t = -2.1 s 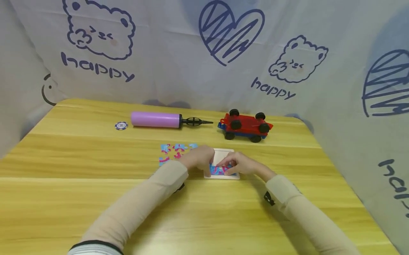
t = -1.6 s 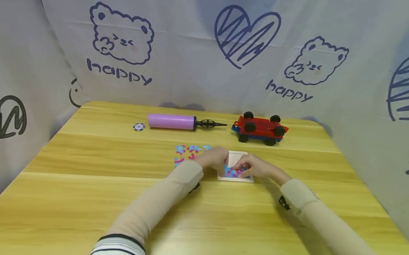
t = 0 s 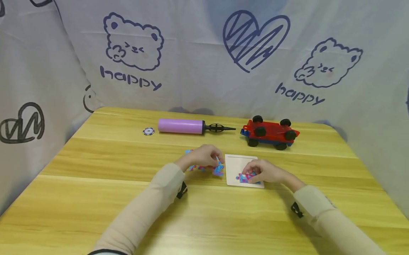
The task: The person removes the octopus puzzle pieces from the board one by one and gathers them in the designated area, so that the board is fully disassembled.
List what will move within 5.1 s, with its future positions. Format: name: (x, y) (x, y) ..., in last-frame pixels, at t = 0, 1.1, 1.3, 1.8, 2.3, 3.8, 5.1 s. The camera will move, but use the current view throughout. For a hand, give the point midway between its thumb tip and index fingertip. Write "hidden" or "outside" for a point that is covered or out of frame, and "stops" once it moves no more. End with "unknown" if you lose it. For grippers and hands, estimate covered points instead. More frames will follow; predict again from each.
blue and purple corner puzzle piece: (219, 170) (197, 172) (193, 174) (189, 178) stops
left hand: (218, 163) (196, 165) (193, 166) (189, 170) (190, 169) (221, 168) (237, 174)

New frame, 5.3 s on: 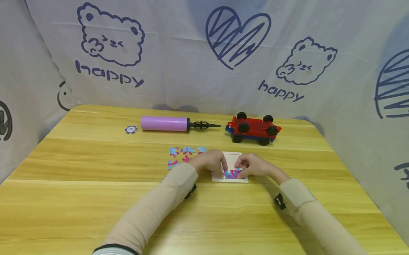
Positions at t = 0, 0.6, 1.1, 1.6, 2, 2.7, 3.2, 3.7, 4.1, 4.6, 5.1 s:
blue and pink edge puzzle piece: (229, 174) (230, 174) (230, 174) (229, 173) (222, 172) (208, 168) (196, 169) (189, 175) stops
left hand: (222, 171) (223, 171) (223, 170) (222, 168) (217, 166) (203, 161) (192, 162) (184, 167) (183, 169) (184, 169) (193, 168)

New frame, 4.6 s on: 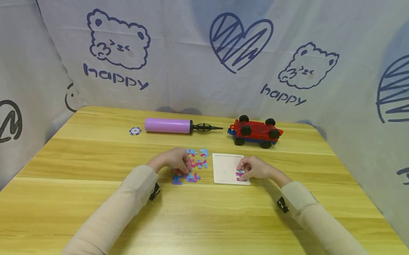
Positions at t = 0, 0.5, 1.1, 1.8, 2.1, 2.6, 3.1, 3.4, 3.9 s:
left hand: (187, 170) (195, 169) (205, 170) (222, 167) (229, 167) (234, 169) stops

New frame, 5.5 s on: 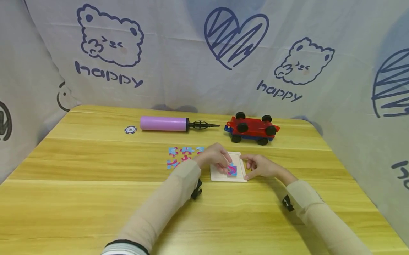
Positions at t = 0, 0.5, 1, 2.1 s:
pink and blue corner puzzle piece: (232, 171) (221, 169) (210, 168) hidden
left hand: (226, 163) (217, 160) (206, 161) unknown

